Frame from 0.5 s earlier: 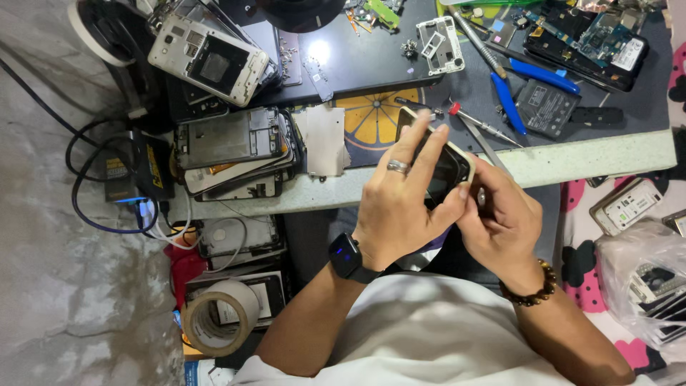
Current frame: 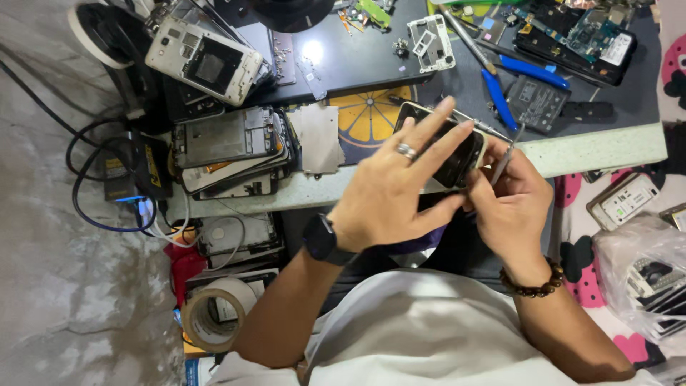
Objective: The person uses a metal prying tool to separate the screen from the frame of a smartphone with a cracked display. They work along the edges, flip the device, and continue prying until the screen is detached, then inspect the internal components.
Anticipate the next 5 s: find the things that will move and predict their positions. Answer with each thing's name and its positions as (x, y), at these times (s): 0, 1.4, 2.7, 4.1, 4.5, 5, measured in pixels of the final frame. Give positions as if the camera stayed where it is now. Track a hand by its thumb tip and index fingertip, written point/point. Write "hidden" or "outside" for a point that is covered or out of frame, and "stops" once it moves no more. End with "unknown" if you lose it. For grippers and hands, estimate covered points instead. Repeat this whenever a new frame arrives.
black smartphone with cracked screen: (439, 146) (409, 150) (411, 154) (410, 163) stops
thin metal prying tool: (503, 163) (549, 163) (495, 215) (504, 196) (513, 190) (509, 213)
left hand: (458, 203)/(463, 126) (444, 179)/(452, 127) (459, 179)/(448, 127) (456, 182)/(448, 137) (455, 185)/(452, 141) (455, 185)/(446, 133)
right hand: (472, 169)/(477, 139) (521, 160)/(530, 154) (473, 186)/(487, 187) (489, 180)/(492, 185) (499, 182)/(497, 182) (489, 187)/(493, 188)

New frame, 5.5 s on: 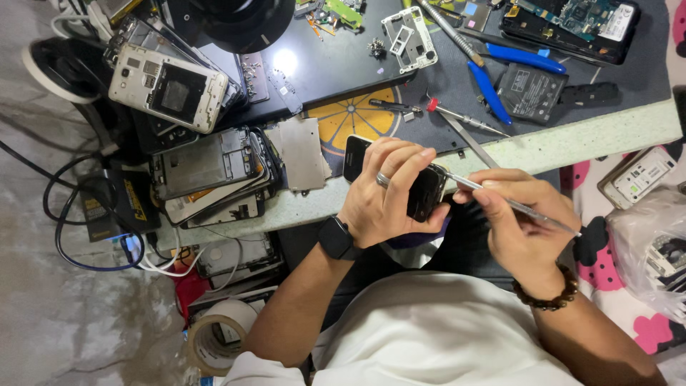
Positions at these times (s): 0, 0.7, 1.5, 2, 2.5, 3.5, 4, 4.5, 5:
black smartphone with cracked screen: (396, 177) (398, 186) (397, 186) (396, 189) (378, 173) (364, 171) (368, 174) stops
thin metal prying tool: (511, 204) (523, 195) (519, 171) (513, 181) (491, 197) (450, 229) (448, 229) (445, 208) (428, 211)
left hand: (444, 202)/(428, 151) (445, 214)/(431, 172) (441, 213)/(440, 178) (443, 224)/(445, 164) (432, 205)/(427, 161) (394, 220)/(357, 174) (388, 222)/(359, 179) (385, 219)/(354, 175) (383, 219)/(361, 182)
right hand: (484, 189)/(488, 187) (485, 190)/(486, 192) (489, 175)/(498, 184) (484, 174)/(487, 182) (465, 191)/(465, 187) (424, 215)/(430, 216) (420, 216)/(421, 214) (418, 198)/(416, 199) (405, 198)/(412, 196)

